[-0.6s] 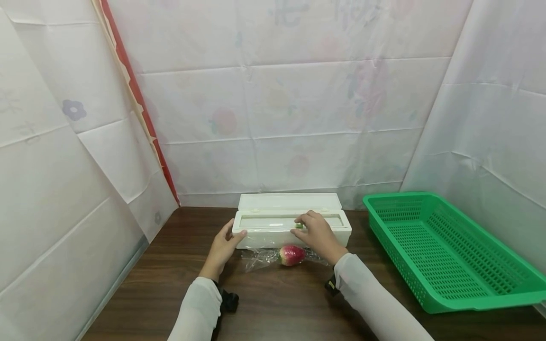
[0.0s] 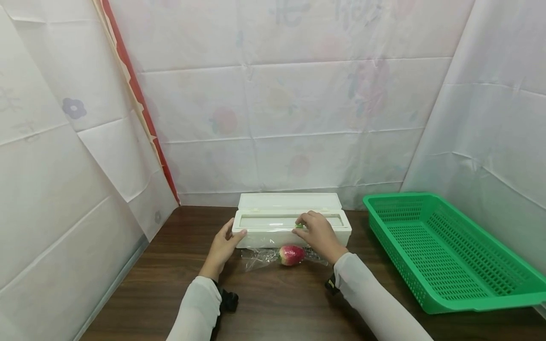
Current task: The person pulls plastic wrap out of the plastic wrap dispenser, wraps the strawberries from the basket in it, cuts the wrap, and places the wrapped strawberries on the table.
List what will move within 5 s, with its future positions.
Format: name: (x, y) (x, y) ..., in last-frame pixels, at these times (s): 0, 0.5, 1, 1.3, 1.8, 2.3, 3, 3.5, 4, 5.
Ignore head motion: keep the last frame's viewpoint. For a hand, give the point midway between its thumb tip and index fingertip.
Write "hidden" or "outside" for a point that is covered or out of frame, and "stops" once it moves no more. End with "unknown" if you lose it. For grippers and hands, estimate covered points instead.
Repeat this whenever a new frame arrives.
green sliding cutter tab: (299, 225) (298, 225) (297, 226) (295, 227) (294, 226) (291, 226) (287, 226) stops
right hand: (287, 229) (287, 229) (287, 229) (286, 229) (285, 229) (285, 230) (286, 229) (283, 226) (276, 230) (274, 229)

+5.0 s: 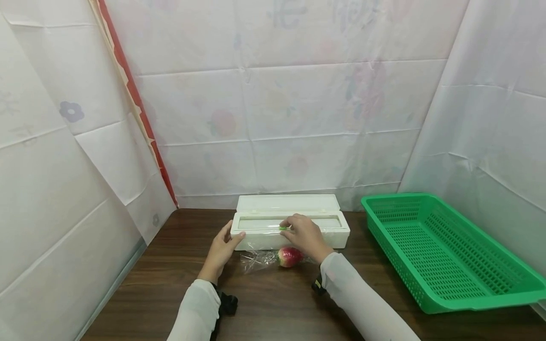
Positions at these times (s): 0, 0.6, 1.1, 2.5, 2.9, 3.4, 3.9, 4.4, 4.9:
green sliding cutter tab: (283, 228) (280, 228) (277, 228) (273, 228) (274, 228) (272, 229) (270, 228) (266, 229) (263, 229)
right hand: (273, 231) (272, 231) (269, 231) (264, 229) (260, 230) stops

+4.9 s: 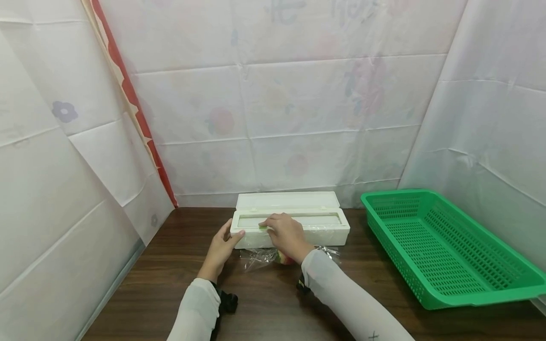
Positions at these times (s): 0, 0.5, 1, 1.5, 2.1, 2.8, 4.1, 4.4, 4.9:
green sliding cutter tab: (263, 227) (261, 227) (261, 228) (261, 226) (261, 227) (257, 227) (250, 228) stops
right hand: (256, 229) (255, 229) (255, 230) (248, 229) (250, 230) (247, 229) (246, 228) stops

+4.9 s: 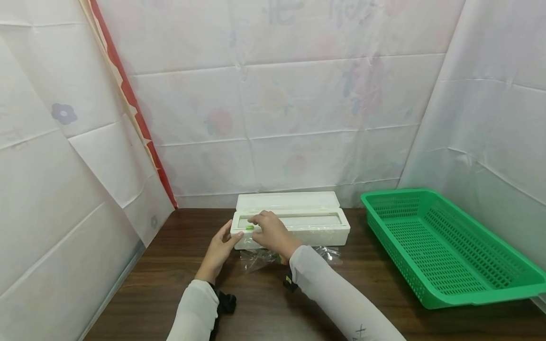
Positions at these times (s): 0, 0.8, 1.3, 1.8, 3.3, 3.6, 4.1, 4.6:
green sliding cutter tab: (249, 227) (249, 228) (247, 228) (244, 228) (236, 228) stops
right hand: (243, 228) (239, 229) (238, 230) (237, 230) (234, 230) (233, 231) (238, 223) (256, 214)

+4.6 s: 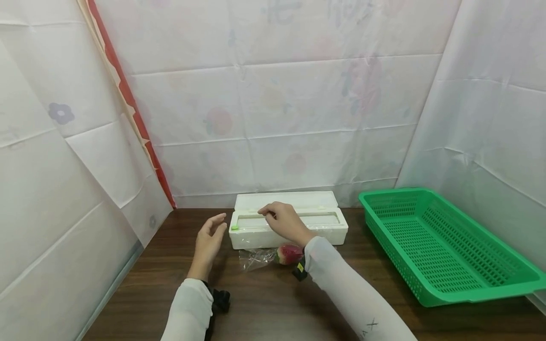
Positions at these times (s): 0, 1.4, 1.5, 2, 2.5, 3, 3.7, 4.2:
red and white strawberry: (289, 255) (290, 254) (289, 253) (290, 253) (290, 260) (292, 278) stops
sheet of clear plastic wrap: (268, 257) (275, 252) (276, 252) (280, 251) (286, 253) (291, 266) (285, 273) (285, 275)
left hand: (217, 218) (274, 249) (276, 250) (275, 253) (276, 259) (279, 275) stops
right hand: (255, 214) (290, 251) (290, 253) (288, 254) (288, 261) (290, 276) (282, 278) (282, 279)

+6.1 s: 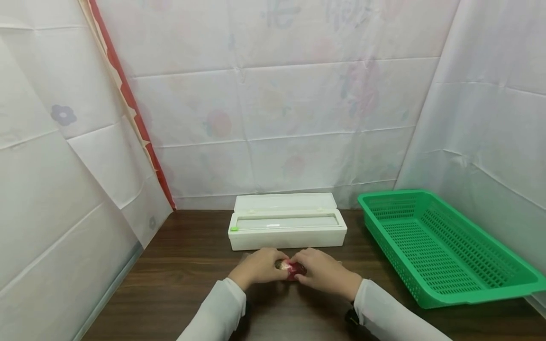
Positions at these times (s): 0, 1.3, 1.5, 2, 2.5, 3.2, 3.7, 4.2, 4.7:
red and white strawberry: (290, 269) (290, 266) (291, 266) (291, 266) (290, 265) (292, 267) (292, 247) (295, 237) (296, 230)
sheet of clear plastic wrap: (287, 268) (287, 267) (288, 266) (289, 265) (288, 264) (290, 266) (290, 246) (292, 236) (293, 230)
left hand: (282, 270) (282, 261) (282, 260) (285, 268) (283, 266) (284, 266) (286, 246) (287, 238) (286, 230)
right hand: (285, 271) (283, 269) (283, 269) (281, 270) (283, 266) (284, 267) (287, 246) (295, 234) (299, 229)

